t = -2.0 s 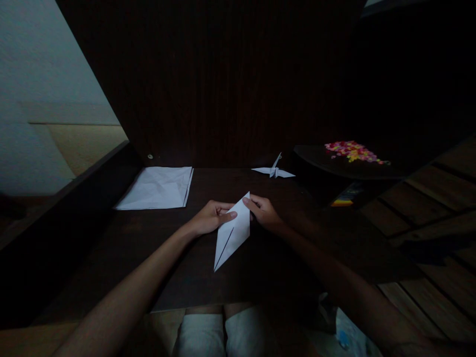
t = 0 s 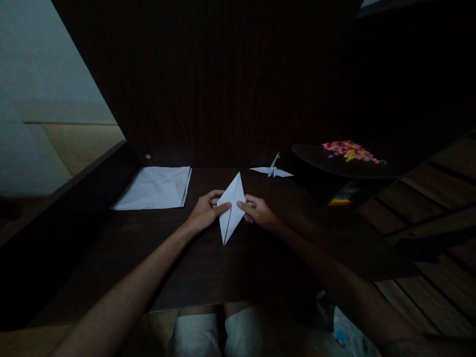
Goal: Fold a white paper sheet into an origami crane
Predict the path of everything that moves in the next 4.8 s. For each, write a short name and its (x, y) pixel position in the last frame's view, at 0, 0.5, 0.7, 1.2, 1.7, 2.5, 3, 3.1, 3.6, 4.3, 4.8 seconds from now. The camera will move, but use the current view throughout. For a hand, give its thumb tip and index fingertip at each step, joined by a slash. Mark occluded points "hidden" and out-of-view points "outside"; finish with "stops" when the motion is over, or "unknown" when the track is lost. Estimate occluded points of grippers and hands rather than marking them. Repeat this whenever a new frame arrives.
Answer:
white diamond-shaped folded paper: (231, 208) (231, 208) (234, 206) (233, 205) (238, 220) (234, 205) (232, 210) stops
left hand: (234, 205)/(230, 195) (232, 203)/(228, 193) (230, 201)/(227, 195) (229, 203)/(226, 193) (235, 214)/(238, 205) (228, 208)/(226, 191) (220, 206)/(229, 196) (221, 207)/(230, 198) (224, 208)/(231, 198) (224, 211)/(231, 208) (225, 209)/(231, 206)
right hand: (238, 204)/(240, 209) (237, 205)/(240, 209) (238, 203)/(243, 206) (239, 202)/(240, 199) (238, 206)/(243, 188) (242, 199)/(250, 193) (240, 205)/(240, 203) (239, 208)/(239, 205) (236, 210)/(233, 204) stops

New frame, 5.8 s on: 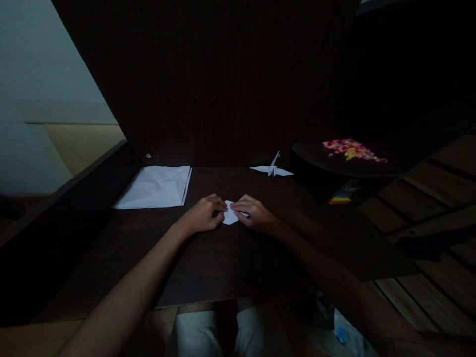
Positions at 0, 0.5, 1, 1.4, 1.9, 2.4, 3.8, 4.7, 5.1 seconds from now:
left hand: (224, 214)/(230, 213) (226, 225)/(230, 217) (228, 222)/(232, 219) (226, 217)/(229, 219) (224, 215)/(231, 212) (220, 216)/(231, 214) (229, 216)/(232, 212) (231, 226)/(233, 213) (232, 228)/(235, 209)
right hand: (234, 214)/(226, 211) (233, 227)/(225, 214) (233, 223)/(227, 218) (234, 217)/(226, 213) (235, 215)/(226, 210) (237, 216)/(230, 210) (241, 218)/(232, 211) (245, 213)/(232, 210) (244, 209)/(234, 208)

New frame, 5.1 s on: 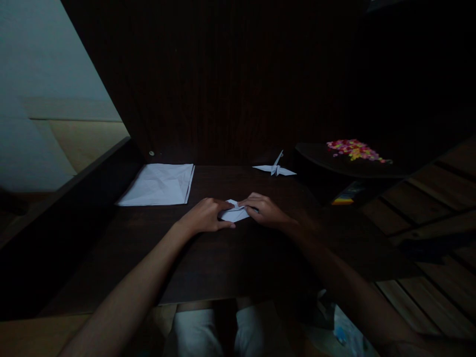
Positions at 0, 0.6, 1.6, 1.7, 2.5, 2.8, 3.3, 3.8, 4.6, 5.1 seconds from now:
white diamond-shaped folded paper: (235, 211) (236, 209) (233, 198) (234, 200) (237, 221) (238, 231) (235, 217) (241, 215) (242, 210) (241, 218)
left hand: (234, 227)/(237, 208) (226, 213)/(237, 203) (234, 200)/(233, 198) (236, 204)/(236, 201) (242, 219)/(239, 224) (244, 230)/(237, 235) (242, 214)/(239, 219) (244, 213)/(242, 219) (240, 203)/(244, 207) (247, 215)/(246, 220)
right hand: (246, 208)/(236, 207) (245, 205)/(237, 204) (241, 200)/(240, 200) (241, 200)/(240, 201) (240, 209)/(237, 209) (240, 209)/(239, 209) (238, 210)/(235, 207) (239, 209)/(235, 205) stops

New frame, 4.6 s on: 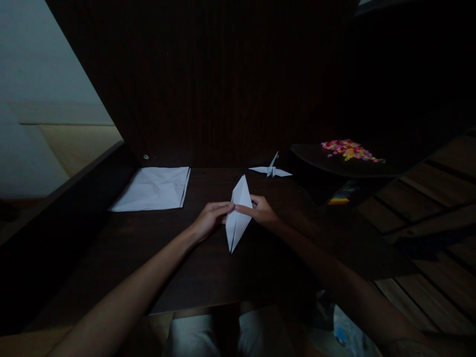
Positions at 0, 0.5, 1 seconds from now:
white diamond-shaped folded paper: (239, 212) (237, 221) (238, 223)
left hand: (236, 206)/(240, 209) (243, 217)/(243, 222) (244, 222)/(241, 227)

